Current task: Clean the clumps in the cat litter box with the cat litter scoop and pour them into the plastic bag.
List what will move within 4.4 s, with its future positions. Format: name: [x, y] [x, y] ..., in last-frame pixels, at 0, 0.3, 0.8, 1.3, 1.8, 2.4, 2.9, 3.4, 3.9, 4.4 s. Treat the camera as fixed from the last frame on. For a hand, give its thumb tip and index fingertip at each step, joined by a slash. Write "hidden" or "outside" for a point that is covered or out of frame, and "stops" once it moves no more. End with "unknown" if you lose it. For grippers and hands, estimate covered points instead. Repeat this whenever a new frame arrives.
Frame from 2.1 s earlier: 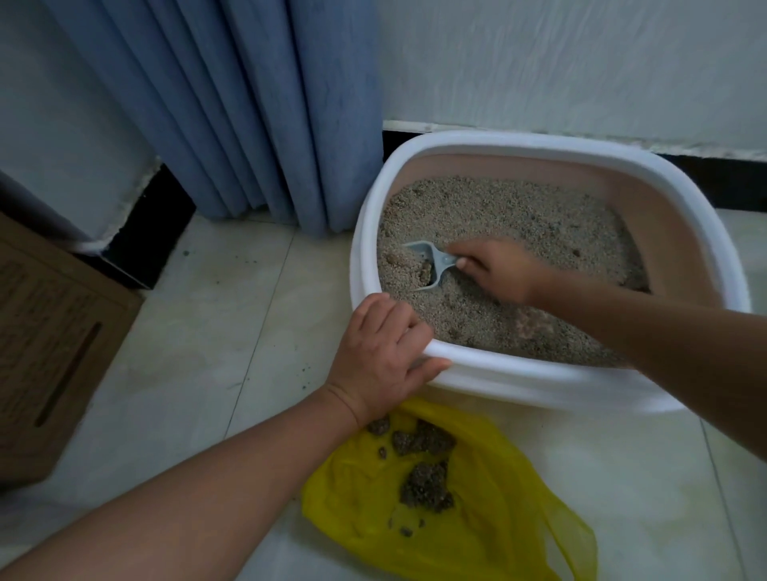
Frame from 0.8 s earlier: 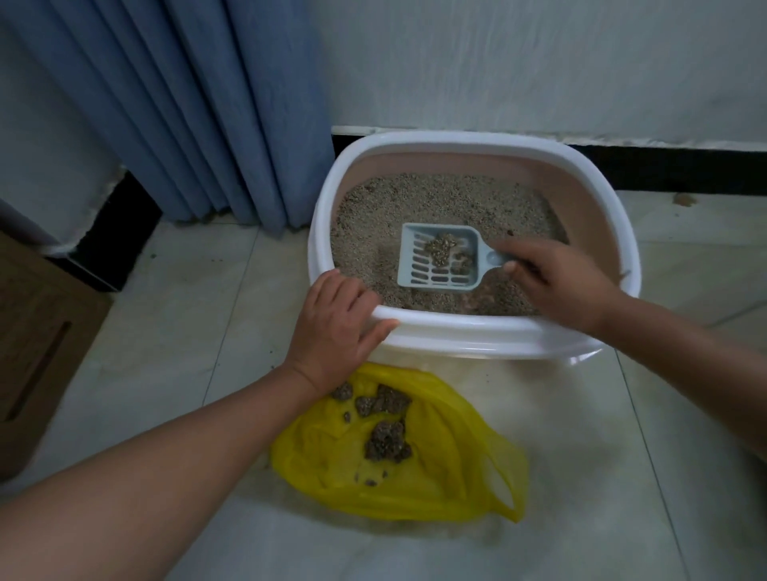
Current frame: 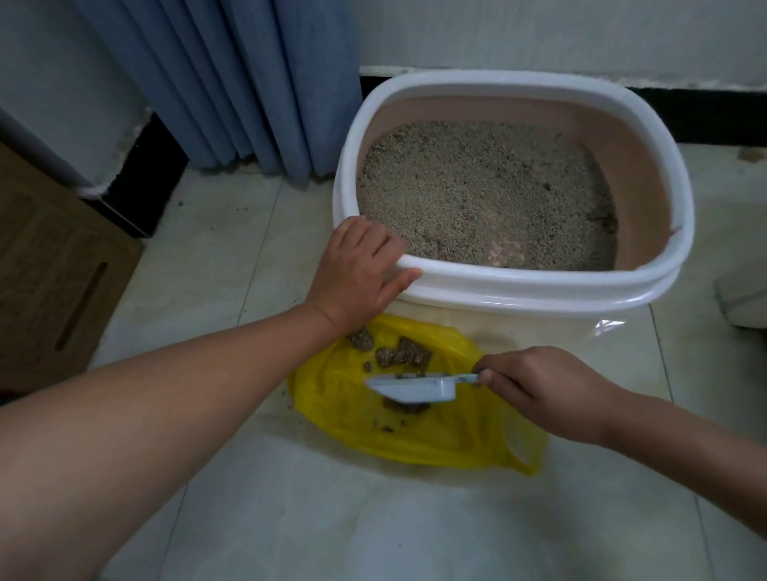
light blue litter scoop: [434, 387] [436, 380] [480, 259] [491, 253] [430, 222] [417, 208] [475, 186] [570, 173] [587, 204] [514, 175]
right hand: [483, 371]/[480, 384] [481, 366]/[499, 402] [536, 266]/[528, 285] [513, 251]/[519, 254] [449, 212]/[446, 213] [437, 205]/[434, 207] [514, 191]/[508, 196] [613, 176]/[611, 178] [629, 202]/[638, 206] [537, 181]/[539, 192]

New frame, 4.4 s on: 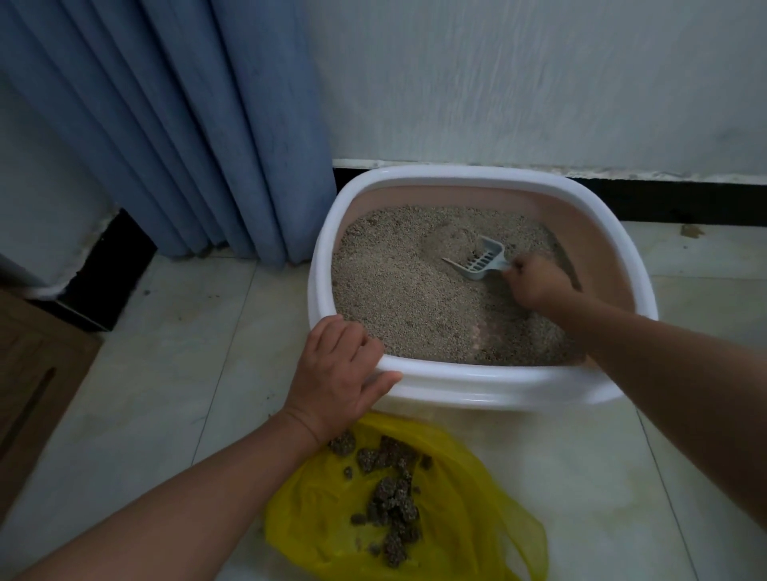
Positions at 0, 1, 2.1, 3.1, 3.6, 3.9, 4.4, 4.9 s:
light blue litter scoop: [484, 259] [497, 294] [414, 529] [450, 503] [507, 512] [468, 489] [582, 526] [586, 493]
left hand: [393, 359]/[367, 350] [394, 361]/[368, 355] [391, 366]/[372, 351] [394, 368]/[375, 350] [395, 371]/[372, 357] [384, 391]/[375, 368] [462, 409]/[465, 387] [461, 388]/[456, 376]
right hand: [506, 266]/[508, 274] [536, 307]/[535, 312] [470, 508]/[478, 510] [506, 486]/[529, 526] [570, 506]/[582, 547] [529, 491]/[532, 525] outside [587, 533]/[588, 539]

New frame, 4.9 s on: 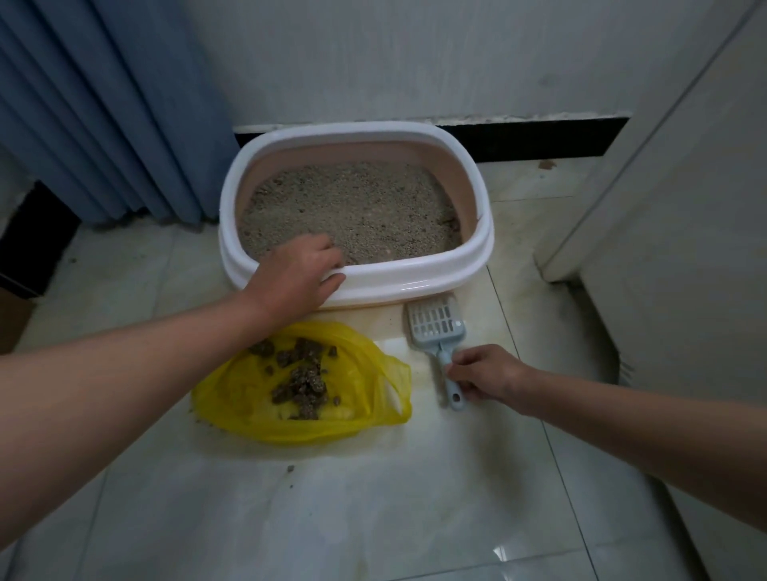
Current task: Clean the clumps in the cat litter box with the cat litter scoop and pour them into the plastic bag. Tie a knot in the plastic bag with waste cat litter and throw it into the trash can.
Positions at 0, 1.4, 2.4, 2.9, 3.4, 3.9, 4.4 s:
light blue litter scoop: [440, 340] [400, 334] stops
left hand: [338, 276]/[334, 269] [260, 347]/[238, 345] [236, 394]/[243, 346] [253, 378]/[248, 362] [212, 425]/[213, 387] [206, 422]/[212, 386] [228, 396]/[205, 374]
right hand: [447, 371]/[448, 376] [337, 330]/[349, 317] [303, 378]/[308, 335] [359, 391]/[365, 357] [363, 389]/[357, 343] [386, 400]/[366, 361] [382, 337]/[366, 317]

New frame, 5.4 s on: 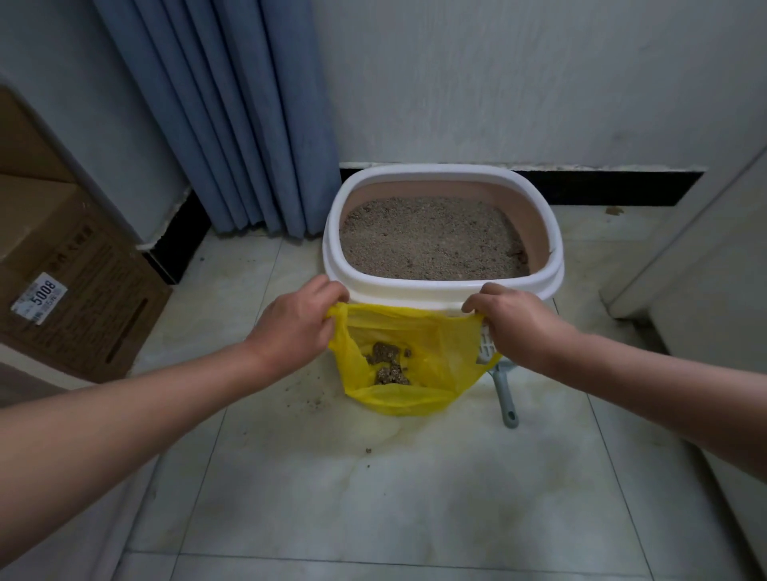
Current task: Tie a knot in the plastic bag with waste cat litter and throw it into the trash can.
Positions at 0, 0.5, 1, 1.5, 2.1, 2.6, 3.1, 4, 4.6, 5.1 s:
yellow plastic bag: [405, 356] [397, 327] [396, 299] [394, 294] [392, 304] [385, 296] [382, 308] [400, 317] stops
left hand: [327, 319]/[344, 301] [321, 241]/[315, 253] [356, 200]/[349, 213] [365, 196]/[354, 210] [375, 276]/[349, 234] [332, 247]/[315, 257] [367, 266]/[351, 228] [408, 279]/[392, 259] [384, 282]/[367, 276] [367, 280]/[383, 280]
right hand: [502, 322]/[462, 306] [460, 260]/[475, 278] [450, 200]/[459, 213] [444, 192]/[450, 207] [424, 227]/[422, 228] [420, 234]/[420, 220] [420, 257]/[419, 231] [428, 233]/[436, 243] [419, 244]/[432, 257] [424, 258]/[438, 269]

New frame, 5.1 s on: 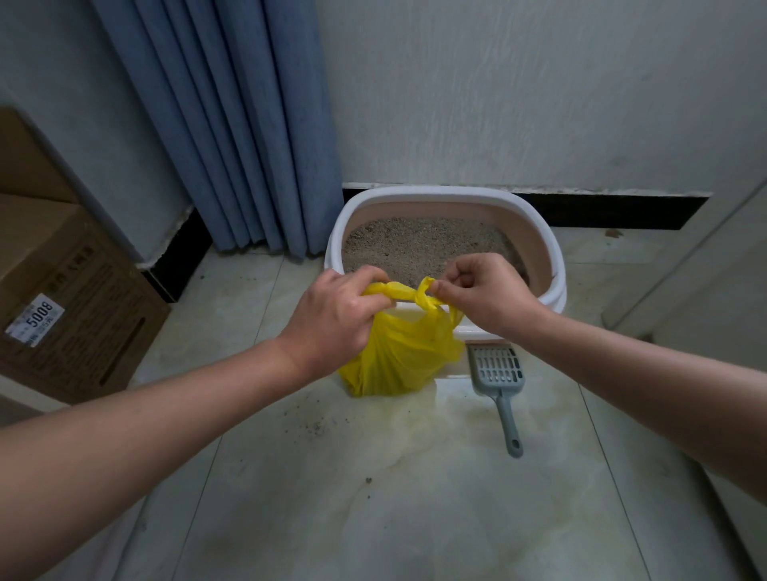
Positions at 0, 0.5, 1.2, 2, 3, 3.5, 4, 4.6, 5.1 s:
yellow plastic bag: [403, 343] [404, 352] [388, 355] [392, 368] [398, 371] [412, 380] [393, 389] [388, 379] [402, 387]
left hand: [370, 306]/[387, 306] [400, 320]/[396, 315] [365, 326]/[361, 310] [369, 337]/[351, 356] [346, 350]/[338, 342] [409, 372]/[411, 348] [390, 370]/[386, 362] [370, 363]/[369, 363] [379, 368]/[381, 369]
right hand: [429, 284]/[442, 296] [408, 309]/[412, 318] [446, 312]/[442, 312] [450, 326]/[461, 335] [499, 335]/[507, 348] [487, 342]/[494, 353] [462, 359]/[469, 370] [453, 358]/[444, 365] [453, 402]/[418, 418]

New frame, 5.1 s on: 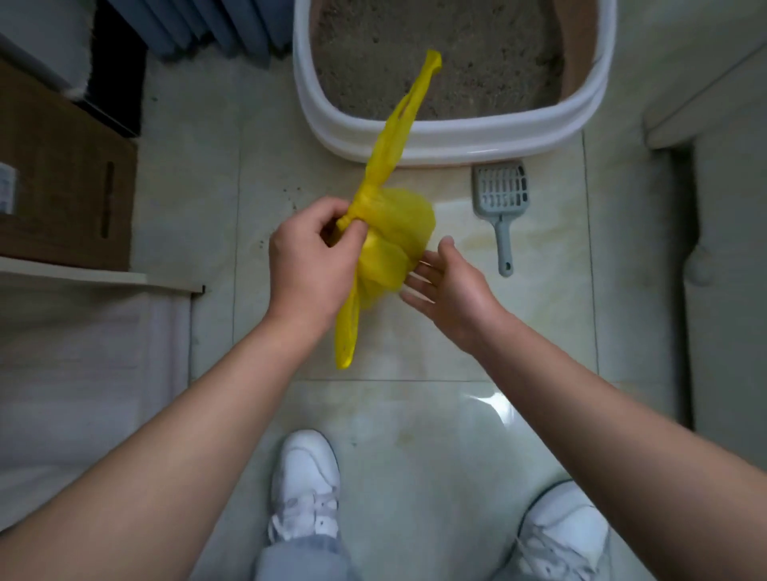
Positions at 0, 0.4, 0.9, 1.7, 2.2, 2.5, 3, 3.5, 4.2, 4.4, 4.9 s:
yellow plastic bag: [386, 237] outside hidden hidden hidden hidden hidden hidden hidden hidden hidden
left hand: [360, 220]/[363, 219] outside unknown
right hand: [444, 240]/[410, 254] [569, 159]/[459, 190] unknown

